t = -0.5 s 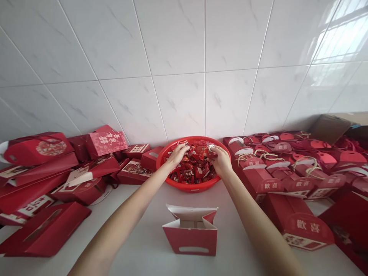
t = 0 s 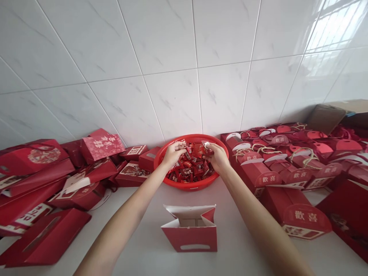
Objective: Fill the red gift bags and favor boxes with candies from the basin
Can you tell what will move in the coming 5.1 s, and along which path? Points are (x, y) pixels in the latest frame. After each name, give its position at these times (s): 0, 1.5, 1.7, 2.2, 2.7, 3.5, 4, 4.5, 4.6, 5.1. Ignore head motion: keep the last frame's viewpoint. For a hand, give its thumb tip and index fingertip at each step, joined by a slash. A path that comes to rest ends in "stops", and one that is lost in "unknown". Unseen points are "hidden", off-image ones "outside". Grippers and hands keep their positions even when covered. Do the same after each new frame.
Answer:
left hand: (186, 150)/(186, 145) (193, 182)/(192, 175) (191, 180)/(197, 178) (194, 157)/(196, 149) (196, 175)/(209, 176) (200, 156)/(200, 149) (205, 170)/(207, 171) (199, 149)/(200, 146) (199, 148)/(200, 145) (195, 138)/(198, 146)
right hand: (204, 145)/(208, 145) (205, 146)/(208, 145) (205, 146)/(208, 145) (206, 146)/(209, 145) (205, 146)/(208, 145) (209, 144)/(213, 144) (212, 144)/(216, 144) (211, 144)/(213, 144) (211, 144)/(213, 145) (206, 143)/(206, 144)

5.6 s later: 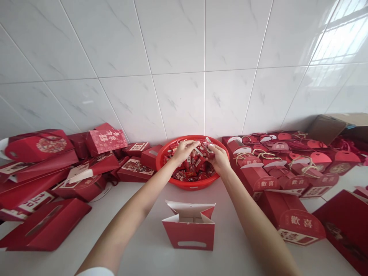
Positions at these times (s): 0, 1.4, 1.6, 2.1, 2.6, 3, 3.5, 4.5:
red gift bag with oval window: (190, 228) (190, 228) (190, 228) (191, 226) (189, 201) stops
handful of red and white wrapped candies: (207, 150) (193, 155) (191, 155) (210, 167) (199, 176) (190, 175) (188, 181) hidden
left hand: (200, 142)/(201, 147) (186, 151)/(184, 149) (182, 156)/(182, 152) (179, 207)/(178, 216) (183, 200)/(184, 183) (182, 201)/(184, 177) (182, 200)/(184, 177) (184, 192)/(187, 180)
right hand: (206, 144)/(207, 145) (193, 146)/(192, 149) (192, 147)/(194, 153) (206, 156)/(212, 164) (192, 166)/(197, 172) (183, 175)/(178, 176) (181, 178)/(184, 181) (189, 161)/(187, 159)

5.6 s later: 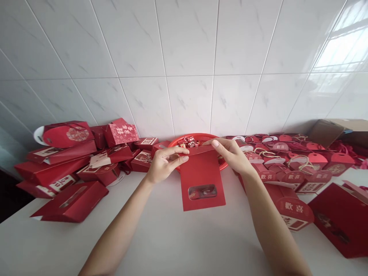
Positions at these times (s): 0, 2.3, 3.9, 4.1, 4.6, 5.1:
red gift bag with oval window: (201, 178) (346, 168) stops
red and white favor box with cartoon couple: (110, 156) (110, 156) (156, 190) (177, 209) (184, 189) (185, 199)
left hand: (189, 157)/(189, 154) (194, 163)/(196, 163) (153, 166)/(156, 175) (179, 176)/(175, 187) (176, 174)/(172, 176) (187, 181)/(174, 183)

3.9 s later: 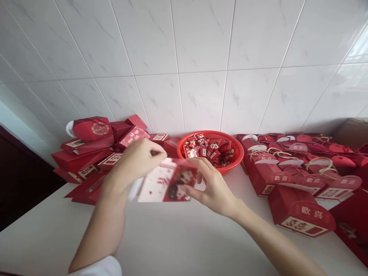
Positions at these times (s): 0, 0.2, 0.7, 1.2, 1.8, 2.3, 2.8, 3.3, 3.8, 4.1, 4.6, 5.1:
red and white favor box with cartoon couple: (168, 182) (187, 202) (194, 184) (195, 193) (210, 193) stops
handful of red wrapped candies and snack packets: hidden hidden hidden hidden hidden (220, 144) (218, 142) (234, 141) (235, 141) (235, 140) (234, 140) (223, 141)
left hand: (166, 160)/(169, 169) (190, 171)/(186, 181) (187, 168)/(183, 170) (198, 176)/(185, 178) (212, 174)/(206, 178) (206, 152)/(205, 153) (212, 151)/(212, 148) (217, 155)/(222, 158) (213, 159)/(219, 148) (214, 159)/(222, 153) (219, 146)/(219, 144) (220, 145)/(214, 148)
right hand: (185, 188)/(184, 163) (187, 194)/(188, 171) (197, 179)/(197, 175) (200, 176)/(210, 179) (226, 139)/(225, 142) (219, 149)/(218, 145) (215, 138)/(219, 143) (236, 129)/(238, 136) (235, 130)/(235, 136) (234, 130)/(235, 136) (233, 131)/(234, 136) (223, 136)/(222, 136)

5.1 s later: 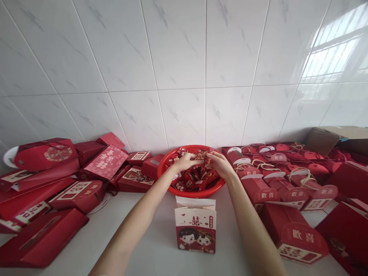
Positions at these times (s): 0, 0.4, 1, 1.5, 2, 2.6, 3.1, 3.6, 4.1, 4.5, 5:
handful of red wrapped candies and snack packets: (207, 159) (213, 157) (217, 158) (217, 156) (212, 159) (213, 156) stops
left hand: (205, 163)/(199, 166) (196, 174)/(202, 169) (200, 165)/(202, 167) (198, 153)/(199, 156) (203, 156)/(203, 160) (198, 189)/(208, 179) (196, 158)/(191, 162) (193, 160)/(197, 160) (190, 186)/(201, 179) (194, 172)/(199, 170) (194, 170)/(201, 166)
right hand: (207, 154)/(206, 154) (211, 151)/(211, 151) (214, 150)/(217, 151) (211, 152)/(214, 153) (206, 156)/(208, 154) (211, 151)/(214, 151) stops

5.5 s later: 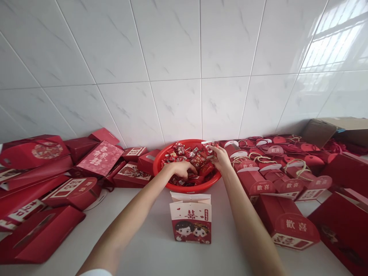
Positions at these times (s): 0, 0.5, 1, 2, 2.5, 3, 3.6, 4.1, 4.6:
handful of red wrapped candies and snack packets: (209, 150) (209, 150) (209, 150) (207, 147) (206, 150) (202, 152) (196, 168) (192, 183) hidden
left hand: (184, 180)/(197, 178) (183, 183)/(196, 177) (194, 167)/(195, 162) (190, 201)/(193, 196) (196, 193)/(200, 186) (196, 195)/(199, 195) (194, 216)/(200, 185) (193, 216)/(198, 187) (192, 217)/(197, 193)
right hand: (208, 146)/(212, 147) (208, 146)/(213, 147) (204, 146)/(210, 148) (201, 146)/(203, 147) (201, 149)/(202, 150) (197, 150)/(201, 152) (192, 167)/(196, 165) (188, 185)/(187, 188) unknown

